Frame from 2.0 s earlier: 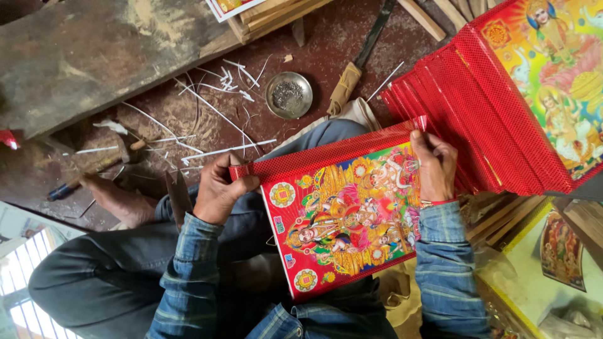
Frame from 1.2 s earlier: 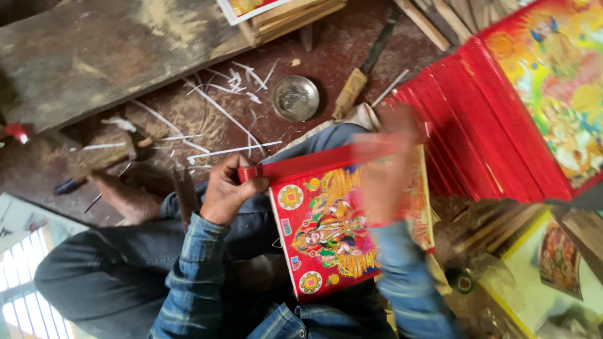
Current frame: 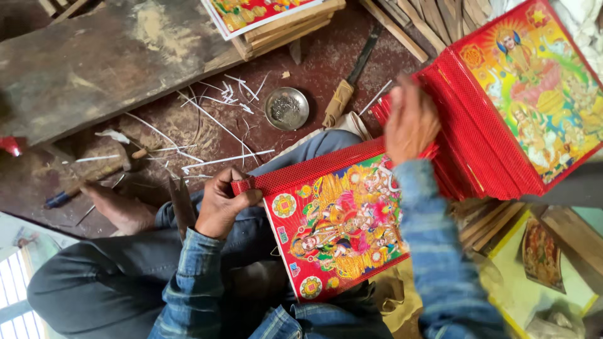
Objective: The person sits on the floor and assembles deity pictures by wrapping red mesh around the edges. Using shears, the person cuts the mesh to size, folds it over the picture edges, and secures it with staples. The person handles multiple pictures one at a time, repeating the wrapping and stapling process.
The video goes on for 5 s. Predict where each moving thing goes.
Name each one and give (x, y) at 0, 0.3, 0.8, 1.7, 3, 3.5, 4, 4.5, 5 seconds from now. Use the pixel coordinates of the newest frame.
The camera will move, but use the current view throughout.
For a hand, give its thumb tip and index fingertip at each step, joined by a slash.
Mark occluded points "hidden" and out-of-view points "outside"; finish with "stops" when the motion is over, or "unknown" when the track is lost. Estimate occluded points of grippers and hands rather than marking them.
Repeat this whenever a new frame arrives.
red-edged deity picture: (343, 220) (355, 211) (342, 225) (318, 228) (304, 233) (289, 240) (287, 233) stops
roll of red mesh tape: (243, 186) (236, 189) (242, 189) (241, 165) (207, 165) (203, 168) stops
large iron shears: (182, 207) (182, 207) (182, 207) (182, 207) (182, 207) (182, 207) (193, 265) (192, 280) (206, 266)
left hand: (257, 192)/(245, 191) (252, 194)/(246, 185) (256, 200)/(245, 197) (254, 174)/(250, 165) (240, 173)/(213, 145) (234, 181)/(201, 148) (205, 300)/(184, 288) (191, 318)/(171, 301) (175, 309)/(179, 266)
right hand: (397, 85)/(401, 70) (235, 161)/(241, 134) (381, 102)/(381, 97) (271, 179)/(254, 142) (257, 176)/(240, 150) (218, 173)/(197, 143) (217, 175)/(186, 136) (220, 176)/(183, 133) (219, 176)/(179, 128)

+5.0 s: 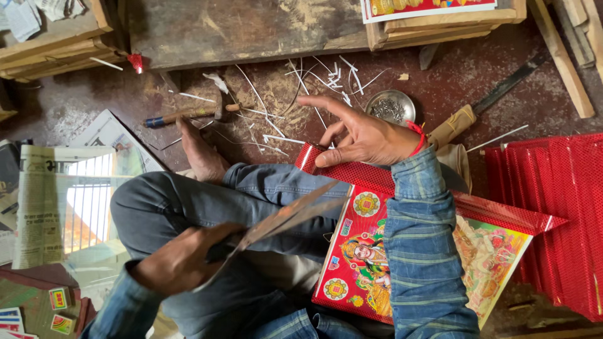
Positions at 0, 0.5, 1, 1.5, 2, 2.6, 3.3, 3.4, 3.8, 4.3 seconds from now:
red-edged deity picture: (382, 265) (387, 262) (388, 260) (387, 260) (367, 247) (367, 247) (367, 247) (367, 247) (367, 247) (425, 268)
roll of red mesh tape: (309, 158) (310, 159) (309, 159) (307, 160) (308, 128) (297, 50) (244, 25) stops
large iron shears: (259, 231) (268, 212) (269, 209) (266, 208) (251, 204) (266, 224) (277, 227) (271, 228) (265, 191) (254, 221)
left hand: (228, 263)/(244, 227) (247, 231)/(261, 200) (251, 225)/(264, 200) (251, 223)/(264, 199) (238, 227)/(245, 207) (249, 264)/(238, 233) (252, 264)/(243, 238) (246, 263)/(238, 238) (281, 221)/(273, 195) (357, 175)/(350, 175)
right hand: (318, 166)/(299, 103) (317, 167)/(298, 99) (316, 167)/(297, 100) (316, 166)/(296, 103) (319, 137)/(307, 85) (292, 61)/(302, 35) (231, 36)/outside (232, 25)/outside (515, 143)/(540, 112) (531, 274)/(556, 262)

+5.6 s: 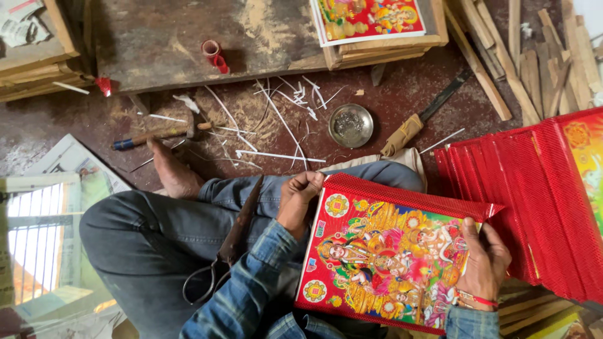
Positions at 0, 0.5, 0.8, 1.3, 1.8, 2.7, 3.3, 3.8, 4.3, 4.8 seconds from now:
red-edged deity picture: (388, 256) (380, 259) (389, 260) (392, 259) (366, 304) (341, 311) (339, 308) (334, 310) (338, 307) (347, 302)
left hand: (320, 177)/(326, 184) (306, 177)/(315, 192) (286, 168)/(310, 181) (341, 189)/(339, 189) (297, 257)/(293, 258) (270, 278)/(265, 254) (263, 269)/(264, 250) (265, 270)/(261, 252) (249, 261)/(255, 265) (242, 259)/(242, 282)
right hand: (471, 221)/(468, 220) (459, 223)/(456, 222) (455, 226)/(457, 207) (458, 215)/(452, 213) (470, 297)/(467, 286) (446, 291)/(468, 273) (439, 289)/(467, 263) (445, 289)/(468, 270) (458, 278)/(473, 267) (456, 315)/(466, 282)

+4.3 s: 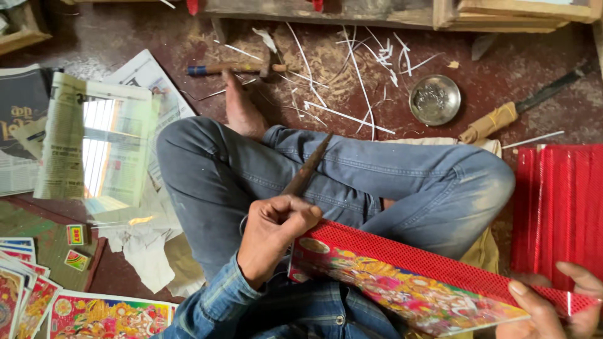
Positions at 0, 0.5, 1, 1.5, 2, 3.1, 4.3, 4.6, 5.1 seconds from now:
red-edged deity picture: (405, 281) (405, 279) (406, 280) (413, 283) (422, 288) (374, 264) (382, 260) (408, 270) (428, 284)
left hand: (315, 212)/(317, 218) (302, 209)/(296, 231) (327, 252)/(333, 234) (374, 274)/(403, 246) (402, 298)/(433, 276) (476, 327)/(514, 301) (485, 305)/(520, 271) (467, 284)/(488, 211) (520, 290)/(488, 252)
right hand: (530, 288)/(555, 281) (506, 323)/(528, 294) (506, 293)/(539, 276) (497, 286)/(541, 262) (499, 289)/(544, 268) (529, 277)/(529, 257) (571, 301)/(529, 258) (524, 285)/(509, 266) (523, 287)/(515, 284)

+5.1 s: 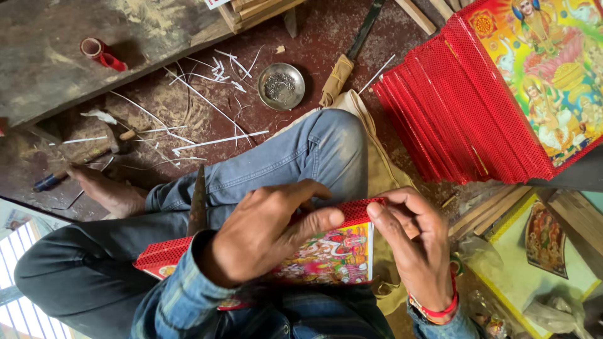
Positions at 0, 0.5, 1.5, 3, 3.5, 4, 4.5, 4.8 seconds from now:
red-edged deity picture: (297, 256) (305, 258) (307, 261) (356, 262) (357, 262) (230, 281) (238, 274) (316, 281)
left hand: (342, 222)/(327, 200) (376, 204)/(358, 202) (380, 202)/(356, 205) (384, 240)/(363, 239) (382, 246)/(363, 241) (388, 245)/(370, 240) (389, 263)/(365, 219) (289, 292)/(259, 240)
right hand: (375, 209)/(374, 208) (386, 200)/(379, 204) (393, 208)/(387, 208) (390, 269)/(387, 244) (389, 266)/(372, 250) (398, 267)/(386, 245) (384, 261)/(372, 230) (405, 275)/(387, 236)

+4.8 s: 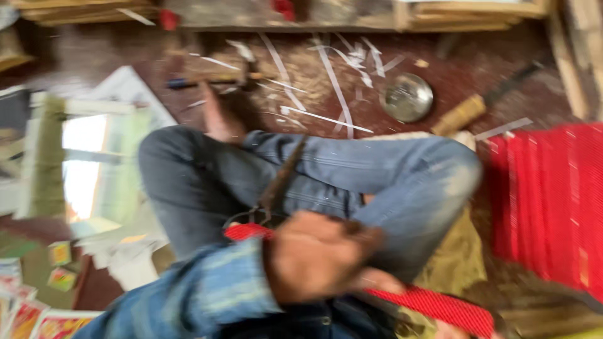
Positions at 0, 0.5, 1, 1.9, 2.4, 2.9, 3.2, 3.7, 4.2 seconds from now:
red-edged deity picture: (386, 294) (349, 288) (336, 278) (314, 268) (309, 268) (313, 270) (318, 266) (311, 272) (304, 274)
left hand: (394, 296)/(378, 235) (284, 264)/(280, 251) (287, 257)/(283, 246) (290, 260)/(284, 249) (289, 260)/(283, 252) (293, 262)/(281, 251) (297, 261)/(295, 251) (291, 256)/(295, 251) (281, 253)/(293, 257)
right hand: (468, 337)/(455, 289) (427, 308)/(420, 276) (399, 283)/(415, 281) (344, 279)/(343, 250) (345, 268)/(343, 216) (345, 262)/(358, 210) (350, 260)/(354, 212) (344, 266)/(343, 215) (361, 269)/(331, 231)

